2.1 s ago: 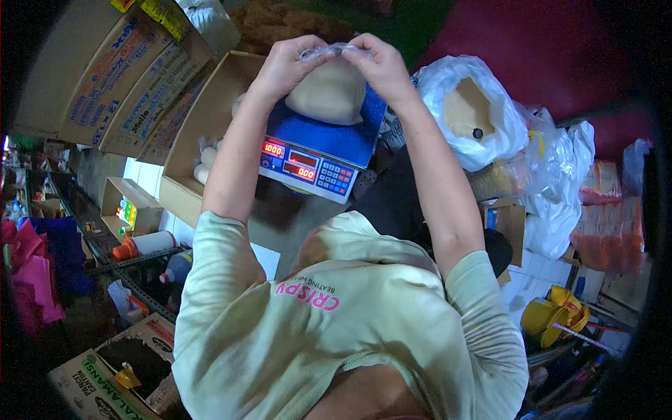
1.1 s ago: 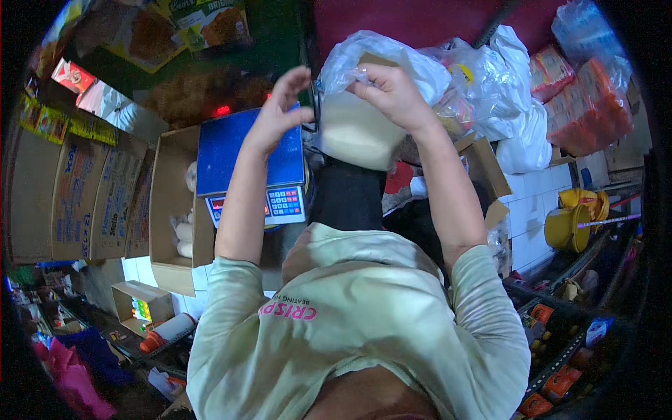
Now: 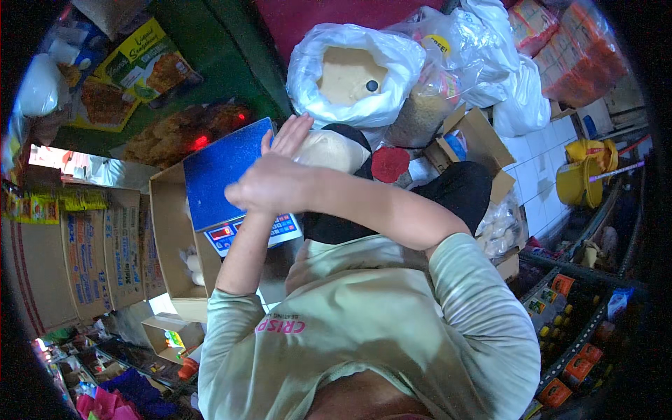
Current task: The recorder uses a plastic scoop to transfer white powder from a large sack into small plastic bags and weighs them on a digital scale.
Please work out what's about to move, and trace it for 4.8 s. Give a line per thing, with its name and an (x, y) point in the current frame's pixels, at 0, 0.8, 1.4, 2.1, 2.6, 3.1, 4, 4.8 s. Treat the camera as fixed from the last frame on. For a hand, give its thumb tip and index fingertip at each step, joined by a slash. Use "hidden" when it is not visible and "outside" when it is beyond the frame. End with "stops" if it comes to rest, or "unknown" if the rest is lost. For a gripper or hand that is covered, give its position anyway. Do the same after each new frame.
knotted clear bag of powder: (331, 153) (348, 187) (359, 169) (337, 155) (338, 176) (330, 179) (346, 161) (346, 165)
left hand: (322, 166)/(307, 119) (356, 214)/(352, 183) (350, 181)/(360, 152) (321, 121)/(329, 119) (346, 150)/(341, 124) (335, 160)/(340, 141) (340, 152)/(339, 131) (351, 144)/(350, 136)
right hand: (249, 203)/(251, 195) (291, 268)/(280, 265) (260, 211)/(252, 202) (387, 120)/(377, 111) (306, 153)/(297, 144) (298, 144)/(296, 147) (356, 96)/(352, 101) (364, 153)/(352, 128)

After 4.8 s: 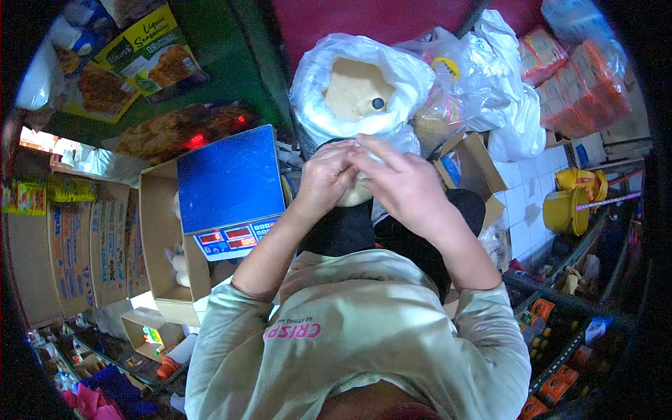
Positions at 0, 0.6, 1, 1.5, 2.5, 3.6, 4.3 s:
knotted clear bag of powder: (354, 187) (355, 178) (360, 180) (352, 179) (343, 167) (361, 181) (361, 175)
left hand: (360, 165)/(359, 156) (359, 174)/(363, 162) (362, 172)/(363, 163) (357, 167)/(357, 159) (356, 181)/(356, 172) (355, 167)/(356, 159) (356, 156)/(356, 150)
right hand: (375, 179)/(369, 152) (384, 173)/(373, 186) (385, 168)/(386, 163) (387, 170)/(374, 178) (327, 228)/(316, 225) (365, 159)/(359, 154) (365, 151)/(364, 149)

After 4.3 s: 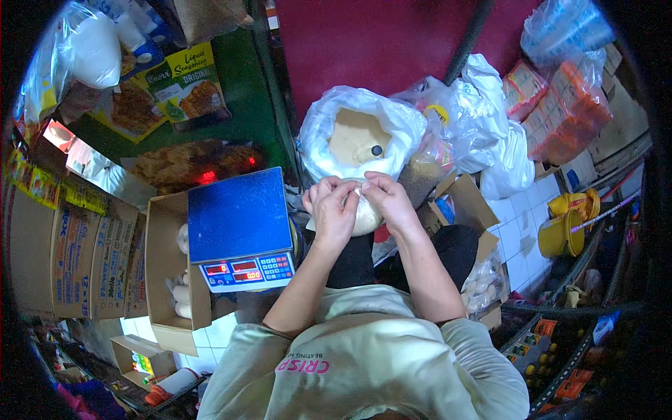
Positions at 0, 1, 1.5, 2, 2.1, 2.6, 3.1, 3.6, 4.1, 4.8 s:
knotted clear bag of powder: (360, 212) (351, 211) (357, 213) (365, 222) (366, 224) (371, 215) (153, 255) (169, 251) (184, 219) (182, 220)
left hand: (355, 194)/(355, 190) (343, 191)/(345, 188) (351, 189)/(355, 188) (365, 204)/(362, 200) (364, 207)/(362, 202) (358, 205)/(362, 203) (129, 261)/(134, 250) (153, 247)/(157, 242) (170, 216)/(170, 215) (150, 233)/(151, 228)
right hand: (363, 190)/(362, 189) (360, 193)/(362, 188) (364, 196)/(365, 190) (374, 184)/(374, 177) (374, 187)/(373, 181) (403, 189)/(378, 191) (304, 196)/(296, 177) (377, 176)/(373, 169) (377, 184)/(374, 178) (441, 193)/(441, 181)

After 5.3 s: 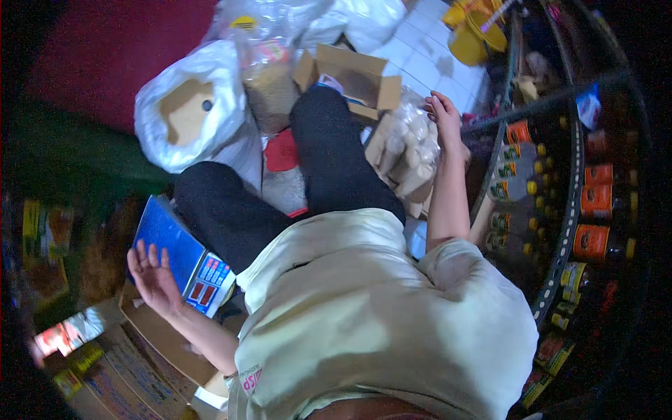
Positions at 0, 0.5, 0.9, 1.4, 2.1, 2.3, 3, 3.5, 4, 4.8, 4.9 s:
open clear plastic bag: hidden hidden hidden (337, 108) (335, 69) (296, 76) (234, 78) (229, 89) (249, 101) (250, 107) (242, 106)
left hand: (133, 276)/(131, 250) (242, 159)/(237, 148) (273, 175)/(269, 166) (281, 174)/(279, 165) (271, 152)/(267, 137) (279, 92)/(267, 70) (191, 86)/(193, 90) (177, 136)/(171, 133) (248, 128)/(251, 128) (214, 134)/(214, 130) (202, 137)/(202, 131)
right hand: (432, 99)/(429, 94) (379, 89)/(376, 85) (333, 105)/(335, 107) (346, 114)/(348, 116) (360, 64)/(360, 62) (321, 61)/(315, 59) (307, 105)/(308, 74) (278, 74)/(274, 75) (259, 139)/(268, 135) (271, 99)/(269, 99) (272, 95)/(270, 96)

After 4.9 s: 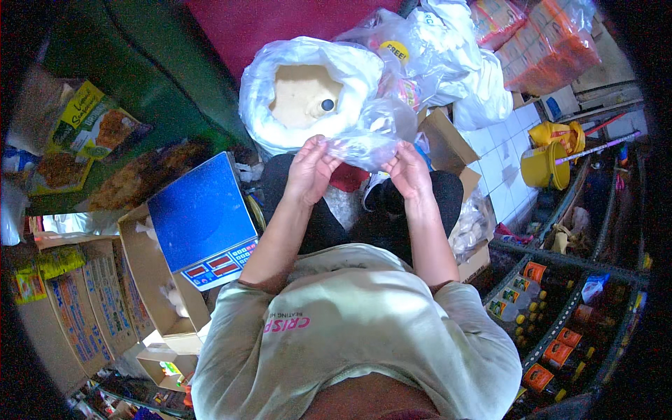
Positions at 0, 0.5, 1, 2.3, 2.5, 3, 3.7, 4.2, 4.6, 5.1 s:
open clear plastic bag: (371, 139) (312, 149) (278, 143) (277, 156) (275, 156) (293, 154) (277, 111) (297, 117) (206, 156) (175, 224)
clear plastic scoop with black cap: (323, 106) (323, 106) hidden (296, 89) (297, 91) (288, 90) (307, 69) (307, 84) (200, 153) (155, 225)
left hand: (323, 141)/(324, 135) (279, 149)/(270, 138) (228, 177)/(235, 160) (242, 193)/(253, 179) (239, 195)/(251, 176) (265, 190)/(273, 185) (243, 131)/(252, 107) (284, 100)/(284, 67) (202, 171)/(185, 129) (168, 232)/(148, 205)
right hand: (397, 144)/(395, 143) (346, 144)/(347, 139) (317, 117)/(312, 113) (306, 92)/(309, 91) (313, 98)/(313, 94) (304, 101)/(304, 92) (331, 86)/(335, 74) (336, 96)/(338, 83) (225, 137)/(228, 126) (163, 195)/(155, 184)

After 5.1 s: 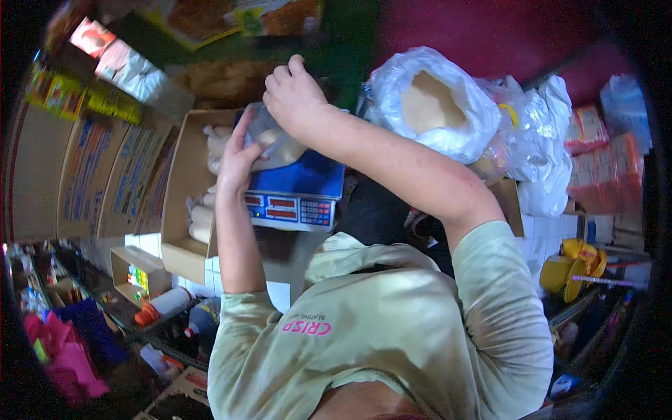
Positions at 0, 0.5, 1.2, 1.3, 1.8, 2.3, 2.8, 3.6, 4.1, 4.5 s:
open clear plastic bag: (273, 142) (277, 141) (281, 135) (283, 133) (292, 127) (299, 134) stops
clear plastic scoop with black cap: (271, 126) (431, 105) (399, 106) (406, 108) (433, 99) (315, 115) (350, 92) (392, 112) (422, 104) (426, 97)
left hand: (264, 144)/(255, 109) (258, 149)/(243, 123) (263, 148)/(243, 122) (260, 144)/(240, 119) (272, 133)/(256, 99) (292, 150)/(276, 104) (277, 152)/(263, 112) (276, 151)/(257, 116) (276, 156)/(259, 117) (286, 152)/(269, 112)
right hand: (284, 108)/(280, 94) (447, 111)/(448, 106) (408, 116)/(408, 109) (418, 120)/(419, 112) (450, 122)/(449, 111) (347, 109)/(344, 102) (380, 82)/(376, 76) (401, 117)/(400, 113) (435, 127)/(438, 115) (447, 120)/(444, 107)

